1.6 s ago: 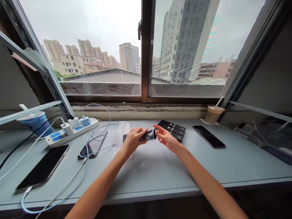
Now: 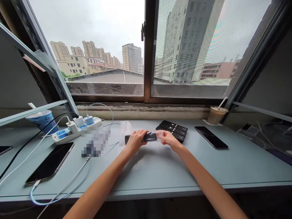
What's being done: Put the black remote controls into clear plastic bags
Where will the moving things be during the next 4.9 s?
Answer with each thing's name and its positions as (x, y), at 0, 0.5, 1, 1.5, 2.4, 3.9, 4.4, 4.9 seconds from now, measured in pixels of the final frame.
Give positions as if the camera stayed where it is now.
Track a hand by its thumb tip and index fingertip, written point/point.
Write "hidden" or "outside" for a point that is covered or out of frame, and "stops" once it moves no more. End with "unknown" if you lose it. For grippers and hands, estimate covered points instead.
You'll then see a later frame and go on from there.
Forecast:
black remote control: (141, 137) (142, 137) (140, 136) (139, 138) (149, 135) (151, 130) stops
clear plastic bag: (146, 137) (146, 136) (146, 134) (145, 136) (150, 134) (152, 133) stops
left hand: (146, 141)/(149, 134) (145, 141)/(148, 133) (145, 139)/(147, 132) (147, 141)/(148, 134) (150, 141)/(151, 130) (137, 140)/(141, 139) (138, 138)/(141, 137) (136, 135)/(142, 133)
right hand: (155, 135)/(153, 133) (157, 133)/(155, 131) (154, 132)/(154, 133) (155, 132)/(154, 134) (157, 127)/(155, 133) (159, 132)/(157, 130) (153, 141)/(149, 137) (153, 137)/(150, 134)

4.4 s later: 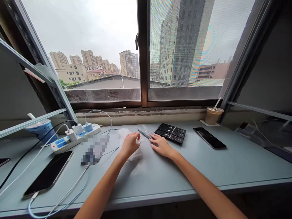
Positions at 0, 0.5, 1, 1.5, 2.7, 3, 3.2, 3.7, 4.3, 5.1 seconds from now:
black remote control: (169, 137) (169, 137) (167, 136) (169, 138) (157, 128) (157, 127) (155, 128) (156, 129) (160, 127) (156, 134)
clear plastic bag: hidden hidden hidden hidden (125, 140) (130, 145) (128, 142) (130, 142) (130, 143) (126, 143)
left hand: (136, 142)/(140, 141) (135, 139)/(141, 137) (134, 140)/(143, 132) (132, 139)/(143, 129) (137, 145)/(142, 143) (135, 140)/(139, 139) (132, 135)/(136, 135) (134, 138)/(139, 133) (140, 137)/(139, 134) (142, 142)/(143, 139)
right hand: (152, 145)/(148, 141) (152, 141)/(149, 138) (167, 137)/(162, 133) (166, 139)/(167, 134) (159, 132)/(160, 125) (161, 128)/(162, 123) (159, 130)/(159, 125) (168, 138)/(156, 135) (169, 124)/(170, 121) (164, 128)/(165, 127)

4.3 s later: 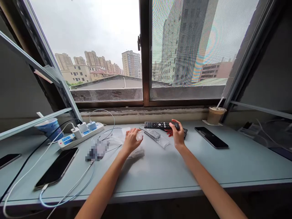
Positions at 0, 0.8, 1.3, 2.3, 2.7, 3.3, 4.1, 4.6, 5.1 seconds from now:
black remote control: (161, 125) (158, 132) (155, 133) (152, 135) (147, 138) (148, 139) (153, 129) (151, 130) (142, 135)
clear plastic bag: (132, 141) (128, 141) (128, 142) (128, 141) (129, 140) (131, 138) (141, 134) stops
left hand: (142, 136)/(141, 133) (144, 140)/(145, 137) (146, 141)/(144, 140) (143, 140)/(145, 137) (147, 140)/(146, 137) (150, 141)/(148, 137) (148, 136)/(145, 131) (147, 136)/(145, 129) (146, 139)/(146, 129)
right hand: (171, 123)/(172, 120) (165, 126)/(167, 126) (162, 126)/(163, 127) (157, 132)/(160, 130) (151, 139)/(150, 135) (152, 138)/(146, 133) (168, 123)/(157, 123) (163, 124)/(156, 129) (157, 131)/(154, 128)

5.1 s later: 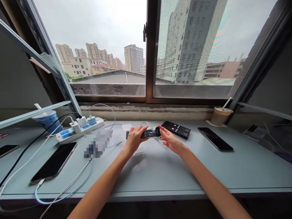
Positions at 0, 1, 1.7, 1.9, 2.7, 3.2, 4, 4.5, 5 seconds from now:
black remote control: (143, 133) (139, 140) (140, 138) (140, 139) (139, 139) (139, 138) (139, 139) (138, 140) (137, 140)
clear plastic bag: (142, 133) (141, 140) (141, 138) (141, 139) (140, 139) (140, 138) (140, 139) (140, 140) (138, 140)
left hand: (148, 138)/(148, 127) (153, 144)/(153, 136) (150, 142)/(152, 134) (150, 142)/(152, 134) (147, 141)/(150, 136) (146, 140)/(153, 133) (147, 141)/(154, 133) (148, 142)/(153, 133) (152, 144)/(151, 136)
right hand: (159, 130)/(157, 126) (154, 139)/(153, 133) (152, 137)/(155, 142) (154, 137)/(153, 139) (154, 133)/(153, 136) (154, 137)/(153, 137) (154, 137)/(155, 138) (154, 137)/(155, 134) (151, 138)/(150, 139)

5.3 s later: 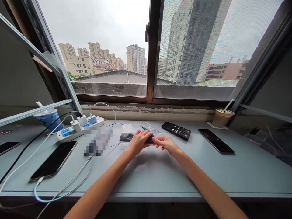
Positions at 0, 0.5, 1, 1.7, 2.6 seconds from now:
black remote control: (137, 138) (138, 136) (150, 130) (149, 136) (151, 136)
clear plastic bag: (138, 138) (139, 136) (152, 130) (154, 140) (156, 140)
left hand: (150, 144)/(153, 135) (148, 139)/(154, 130) (148, 134)/(150, 127) (155, 143)/(158, 137) (149, 133)/(145, 135)
right hand: (153, 139)/(153, 145) (155, 134)/(156, 140) (161, 129)/(162, 133) (167, 126)/(164, 138) (224, 120)/(226, 124)

